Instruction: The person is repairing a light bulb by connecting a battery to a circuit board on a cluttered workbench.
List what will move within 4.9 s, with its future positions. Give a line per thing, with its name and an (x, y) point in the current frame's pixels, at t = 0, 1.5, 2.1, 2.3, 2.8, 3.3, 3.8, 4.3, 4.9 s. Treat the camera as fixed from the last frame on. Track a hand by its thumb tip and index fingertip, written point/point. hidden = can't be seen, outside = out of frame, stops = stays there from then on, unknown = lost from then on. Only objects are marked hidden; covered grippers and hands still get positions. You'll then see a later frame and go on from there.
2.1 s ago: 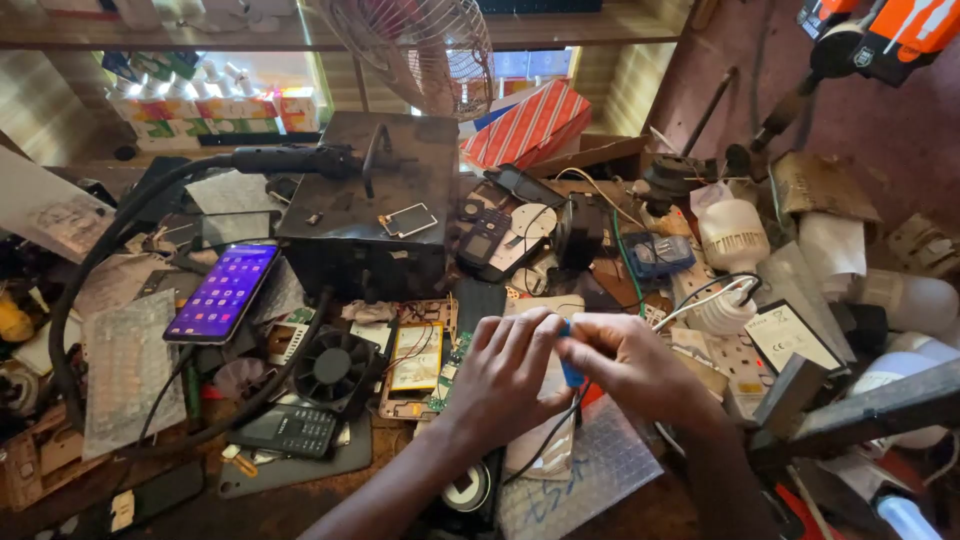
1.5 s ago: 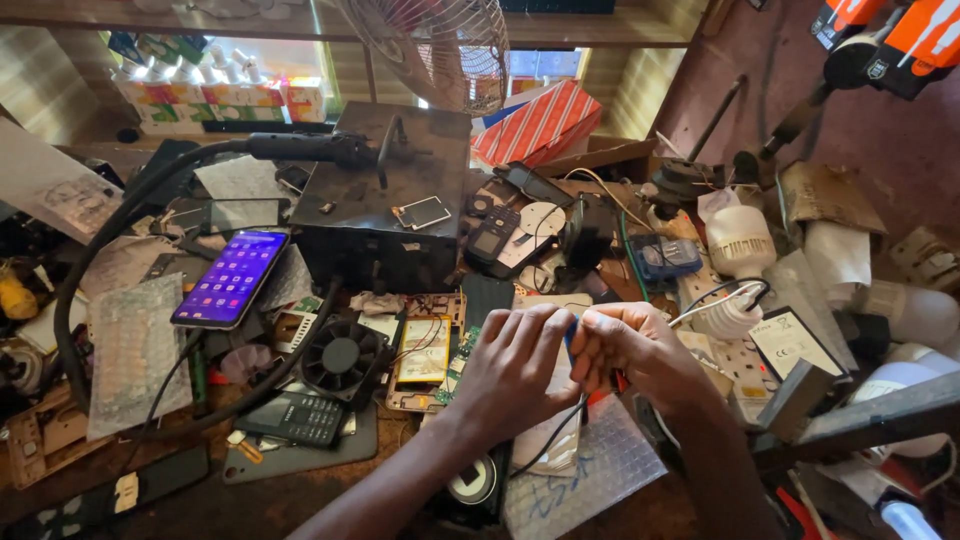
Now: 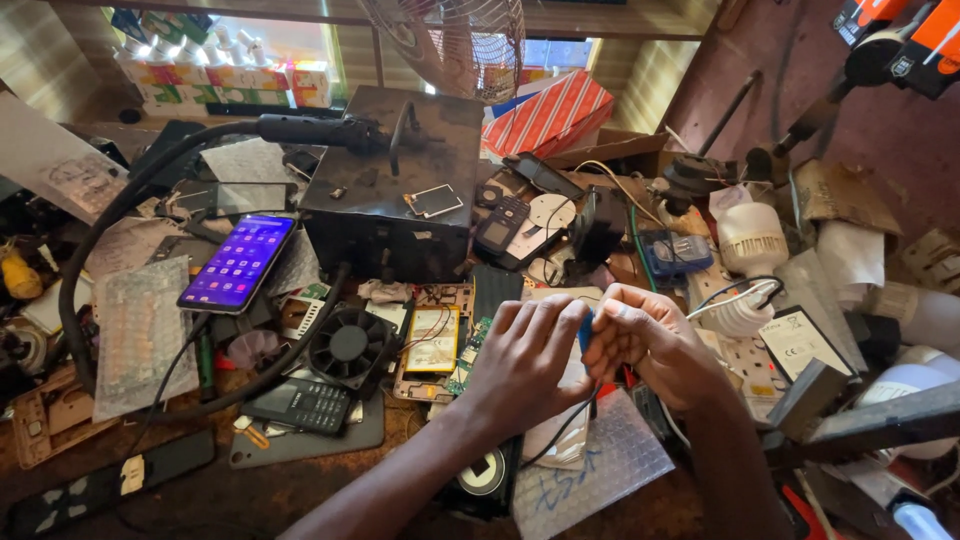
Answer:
right hand: (609, 302)/(595, 324) (572, 346)/(577, 306) (595, 315)/(576, 311) (594, 315)/(578, 314) (594, 323)/(585, 320) stops

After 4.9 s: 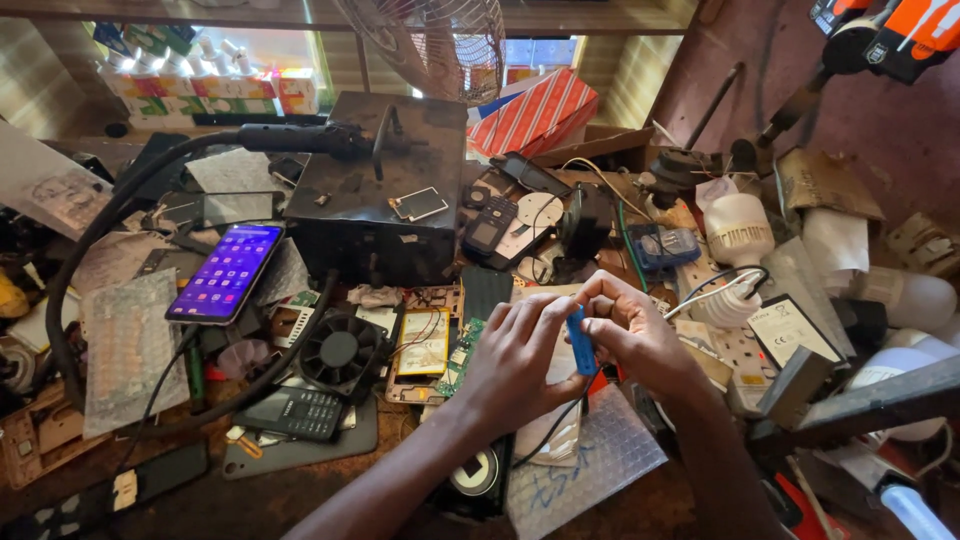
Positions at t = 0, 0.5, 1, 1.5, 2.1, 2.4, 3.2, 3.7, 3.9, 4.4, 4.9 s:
right hand: (575, 323)/(571, 313) (583, 318)/(572, 314) (605, 300)/(589, 320) (575, 303)/(568, 301) (577, 337)/(563, 300) (571, 322)/(564, 306) (583, 315)/(573, 303) (572, 322)/(567, 313) (579, 315)/(573, 310) (590, 300)/(577, 309) (588, 296)/(576, 303)

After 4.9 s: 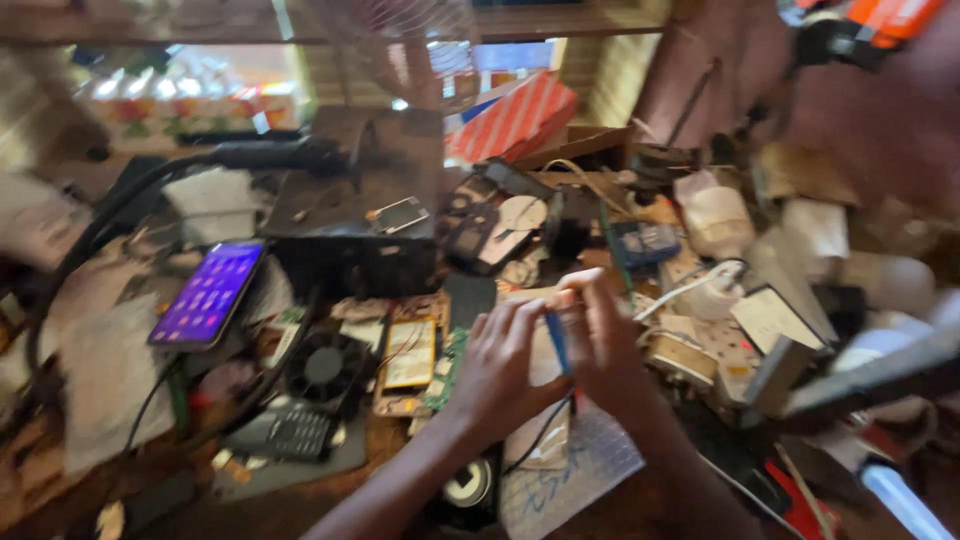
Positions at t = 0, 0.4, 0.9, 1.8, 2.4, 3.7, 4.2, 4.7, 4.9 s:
black cable with red and black leads: (550, 417) (550, 429) (542, 431) stops
left hand: (574, 376)/(552, 306) (560, 364)/(547, 317) (557, 360)/(543, 314) (560, 368)/(545, 310) stops
right hand: (569, 295)/(558, 302) (525, 325)/(519, 308) stops

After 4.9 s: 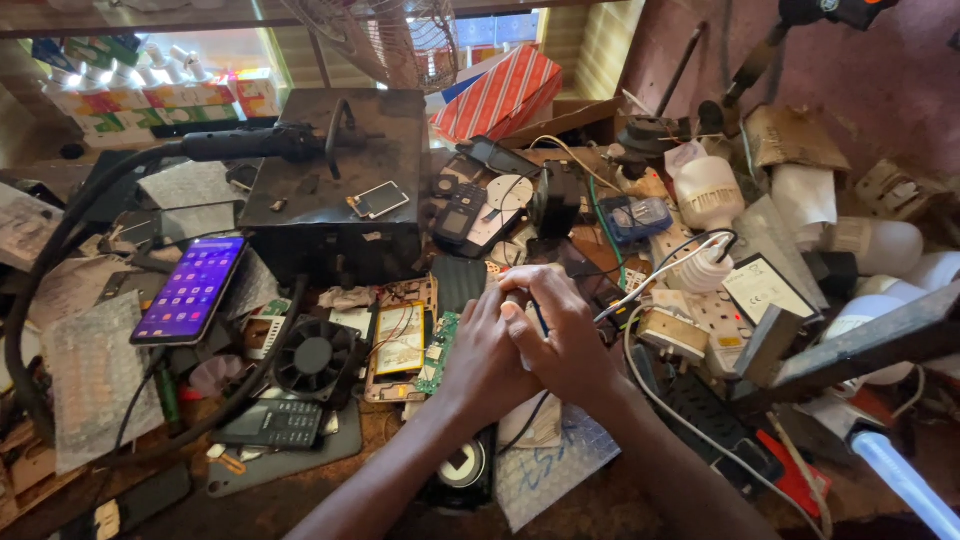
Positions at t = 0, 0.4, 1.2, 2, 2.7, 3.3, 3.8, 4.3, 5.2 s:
left hand: (552, 352)/(534, 292) (546, 351)/(531, 297) (550, 359)/(532, 302) (543, 352)/(534, 308) (542, 352)/(528, 295) (561, 353)/(536, 308) (549, 356)/(532, 303) (553, 365)/(541, 326) (560, 364)/(536, 292)

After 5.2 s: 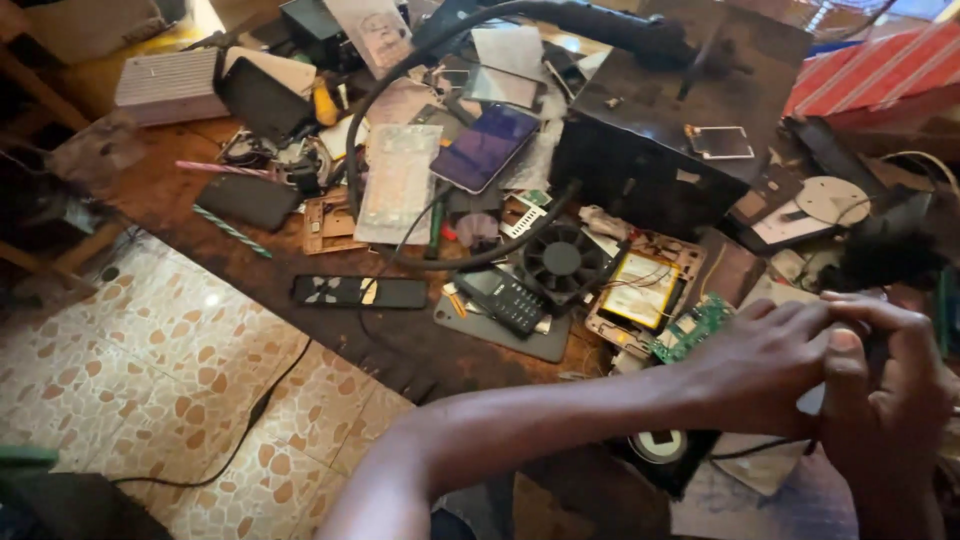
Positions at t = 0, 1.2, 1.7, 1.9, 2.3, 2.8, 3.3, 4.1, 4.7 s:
left hand: (828, 418)/(852, 328) (841, 430)/(859, 338) (835, 416)/(853, 346) (828, 424)/(848, 369) (817, 413)/(856, 326) (823, 416)/(852, 339) (820, 417)/(852, 338) (830, 419)/(856, 343) (829, 420)/(864, 335)

